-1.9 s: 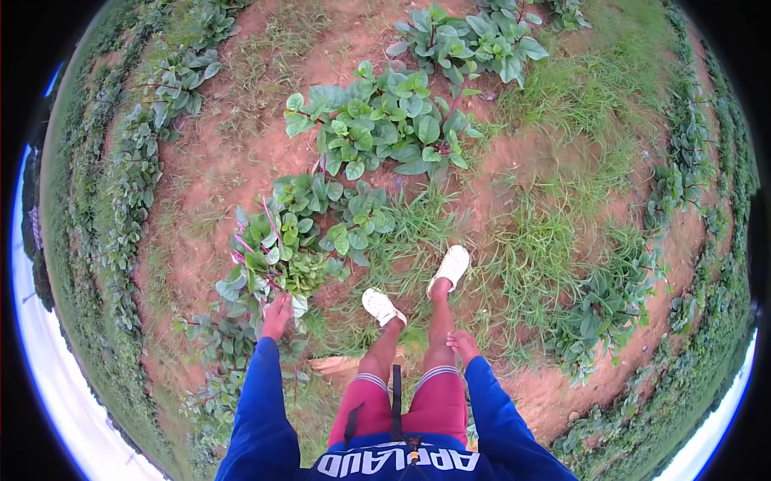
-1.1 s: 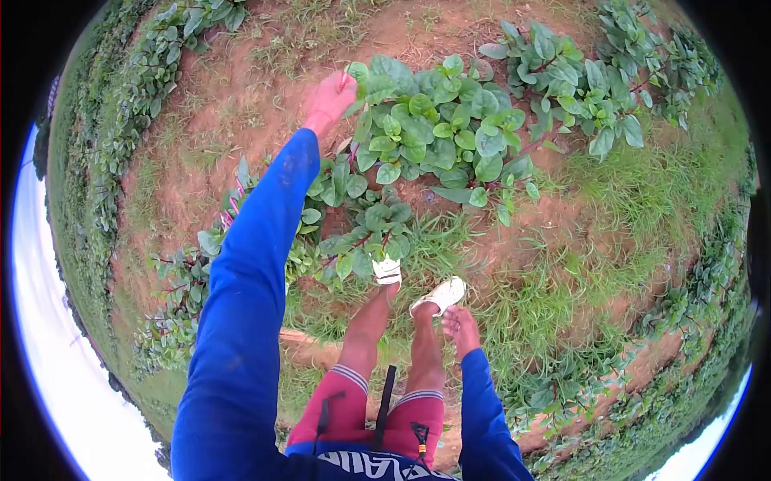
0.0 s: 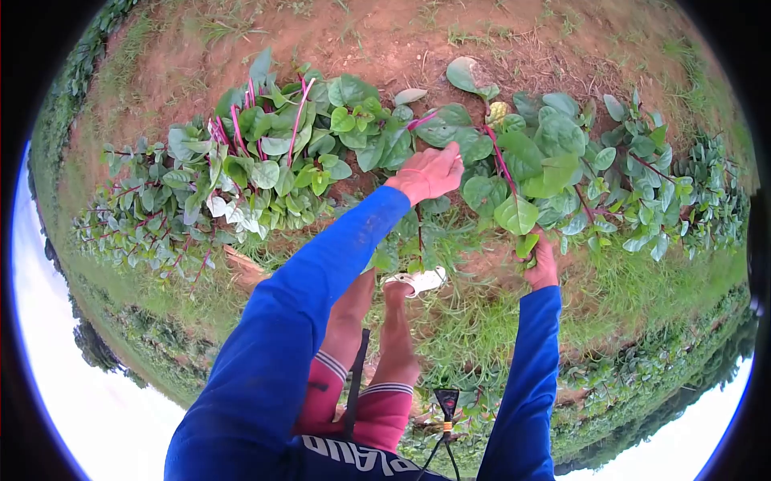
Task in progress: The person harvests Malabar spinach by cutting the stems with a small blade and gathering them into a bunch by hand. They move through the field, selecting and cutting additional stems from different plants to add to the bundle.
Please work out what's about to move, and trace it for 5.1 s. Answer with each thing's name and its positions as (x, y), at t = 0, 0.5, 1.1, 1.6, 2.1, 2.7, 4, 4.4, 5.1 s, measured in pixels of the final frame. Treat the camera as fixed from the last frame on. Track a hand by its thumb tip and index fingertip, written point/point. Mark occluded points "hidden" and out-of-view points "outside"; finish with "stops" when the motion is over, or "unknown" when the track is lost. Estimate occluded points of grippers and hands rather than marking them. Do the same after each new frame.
small red-handled knife: hidden hidden hidden (351, 263) (446, 347) (479, 441) hidden hidden (458, 420)
single leafy Malabar spinach stem: (506, 174) (511, 191) (274, 164) (275, 182) hidden hidden hidden hidden hidden
bunch of Malabar spinach stems: hidden hidden hidden hidden hidden hidden (475, 393) (467, 398) (461, 406)
left hand: (458, 159)/(451, 157) (486, 144)/(476, 136) (375, 270)/(367, 263) (361, 273)/(355, 271) (462, 347)/(450, 340) (474, 444)/(476, 437) (478, 409)/(480, 406) (483, 390)/(490, 383) (459, 421)/(461, 420)
right hand: (531, 224)/(525, 226) (526, 241)/(517, 237) (278, 233)/(273, 223) (304, 321)/(309, 296) (421, 379)/(414, 373) (391, 382)/(388, 378) (474, 397)/(475, 392) (459, 404)/(465, 397) (459, 406)/(463, 405)

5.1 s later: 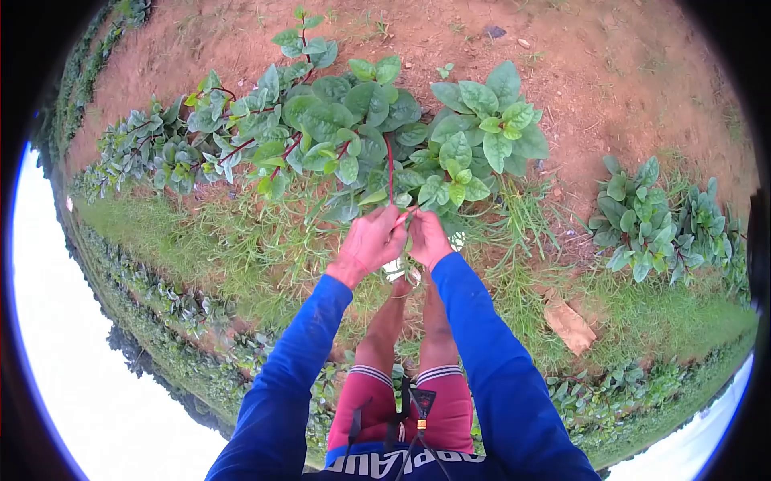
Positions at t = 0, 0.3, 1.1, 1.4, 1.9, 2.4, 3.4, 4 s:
small red-handled knife: (405, 216) (402, 216) (390, 184) (386, 176) (227, 203) (285, 185) (242, 206) hidden
bunch of Malabar spinach stems: (404, 198) (406, 206) (435, 197) (434, 226) (326, 283) (304, 182) (276, 191) (302, 173)
left hand: (401, 222)/(396, 215) (400, 222)/(398, 213) (378, 148)/(375, 148) (383, 175)/(377, 178) (228, 202)/(226, 200) (280, 202)/(278, 191) (236, 202)/(244, 204) (273, 157)/(283, 150)
right hand: (409, 203)/(400, 203) (411, 194)/(400, 203) (443, 182)/(435, 197) (447, 245)/(441, 255) (329, 299)/(332, 318) (302, 189)/(300, 197) (270, 181)/(272, 192) (304, 176)/(298, 187)

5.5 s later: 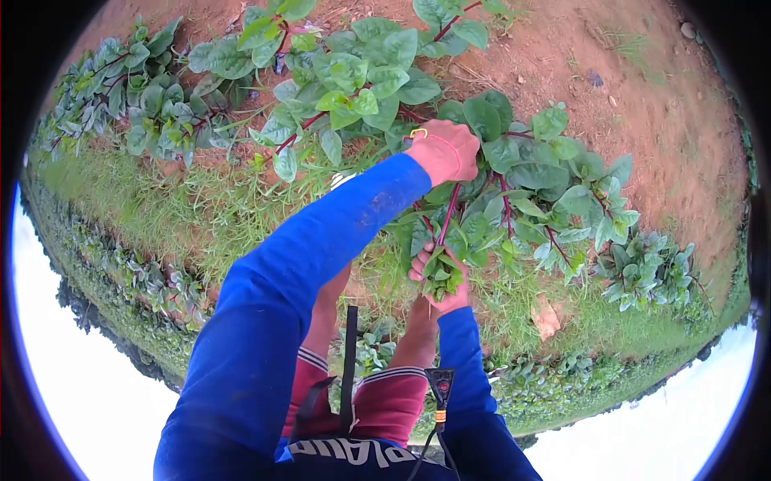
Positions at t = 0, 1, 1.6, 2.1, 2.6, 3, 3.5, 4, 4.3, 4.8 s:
small red-handled knife: hidden (441, 215) (316, 100) (209, 26) (248, 242) (184, 202) (245, 253) (123, 180) (80, 145) (65, 157)
bunch of Malabar spinach stems: (446, 234) (430, 200) (380, 203) (418, 271) (297, 200) (249, 226) (259, 265) (174, 272) (114, 193) (102, 143)
left hand: (466, 161)/(459, 148) (430, 224)/(424, 214) (374, 100)/(357, 98) (207, 39)/(223, 39) (240, 255)/(237, 248) (180, 210)/(194, 211) (254, 233)/(262, 243) (64, 175)/(69, 169) (81, 154)/(82, 146) (64, 160)/(66, 151)
right hand: (445, 242)/(430, 244) (432, 199)/(416, 202) (372, 219)/(362, 229) (415, 301)/(400, 311) (285, 210)/(276, 212) (259, 231)/(241, 238) (280, 288)/(263, 300) (185, 291)/(176, 297) (116, 203)/(113, 211) (104, 141)/(99, 148)

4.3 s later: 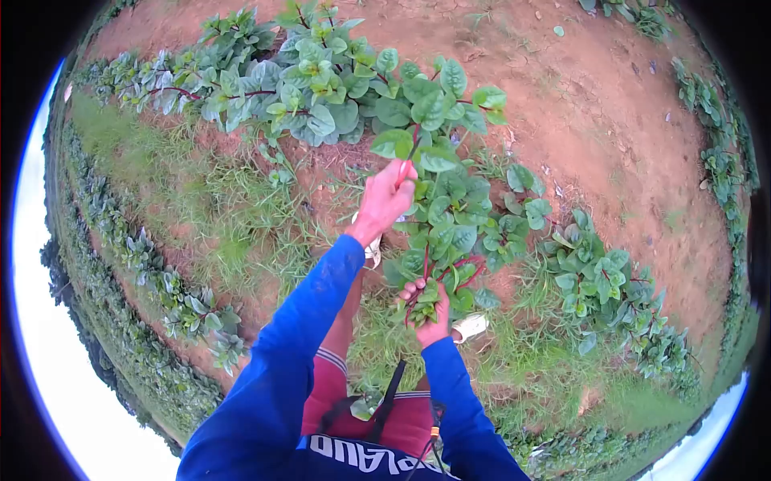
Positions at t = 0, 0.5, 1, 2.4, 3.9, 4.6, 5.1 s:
small red-handled knife: (406, 165) (340, 147) (364, 219) (450, 181) hidden (243, 114) (215, 106)
bunch of Malabar spinach stems: (440, 265) (396, 181) (403, 189) (489, 186) (497, 213) (285, 183) (272, 159)
left hand: (406, 179)/(412, 172) (345, 152)/(351, 140) (359, 218)/(364, 208) (443, 183)/(439, 183) (290, 239)/(286, 237) (237, 128)/(234, 122) (214, 113)/(217, 115)
right hand: (437, 276)/(423, 282) (396, 180)/(378, 179) (389, 194)/(376, 194) (484, 188)/(473, 186) (513, 250)/(500, 258) (290, 182)/(276, 186) (274, 159)/(265, 162)

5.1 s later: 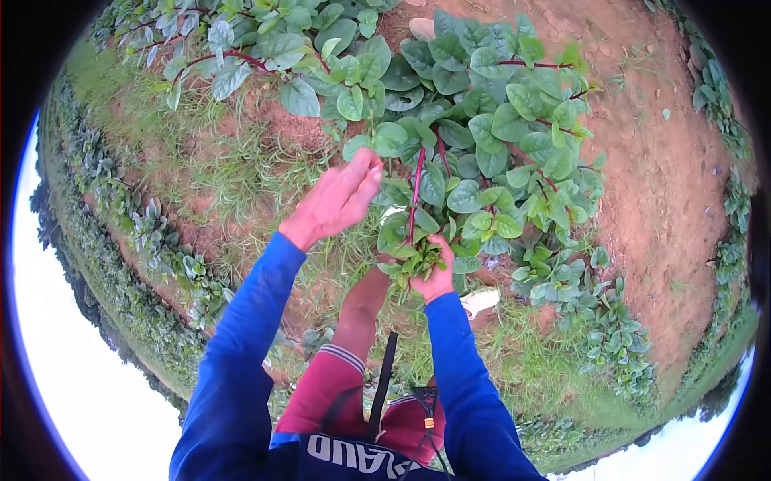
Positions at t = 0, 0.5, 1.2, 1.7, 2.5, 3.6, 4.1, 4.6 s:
small red-handled knife: (372, 150) (456, 192) (549, 250) (511, 203) (435, 129) (501, 44) hidden hidden
bunch of Malabar spinach stems: (428, 228) (436, 248) (498, 283) (454, 241) (489, 290) (516, 256) (483, 218) (477, 225)
left hand: (378, 170)/(373, 166) (410, 159)/(395, 148) (543, 263)/(532, 244) (444, 199)/(438, 188) (441, 125)/(420, 144) (503, 56)/(486, 64) (445, 169)/(440, 165) (472, 131)/(463, 120)
right hand: (433, 232)/(415, 228) (438, 246)/(422, 244) (502, 284)/(489, 280) (459, 251)/(436, 248) (507, 316)/(488, 320) (525, 270)/(503, 253) (500, 231)/(477, 215) (493, 229)/(454, 217)

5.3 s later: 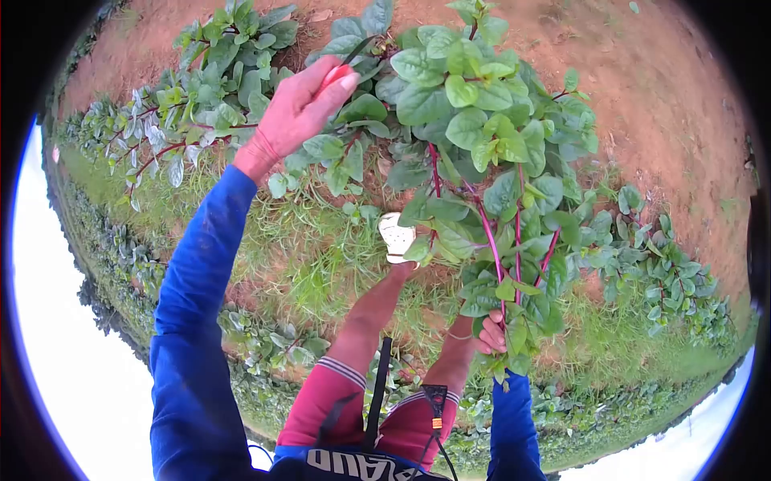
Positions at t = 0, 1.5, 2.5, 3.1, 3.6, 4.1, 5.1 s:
small red-handled knife: (345, 65) hidden (350, 156) (405, 249) (386, 229) (357, 195) (403, 272)
bunch of Malabar spinach stems: (512, 271) (466, 228) (502, 270) (452, 255) (451, 252) (473, 274) (446, 225)
left hand: (350, 78)/(352, 74) (372, 218)/(372, 212) (350, 170)/(342, 162) (414, 258)/(413, 258) (408, 204)/(402, 206) (362, 204)/(377, 200) (403, 279)/(408, 265)
right hand: (525, 315)/(500, 321) (484, 236)/(459, 237) (531, 294)/(496, 283) (468, 255)/(458, 247) (465, 255)/(453, 243) (489, 290)/(471, 282) (465, 243)/(438, 231)

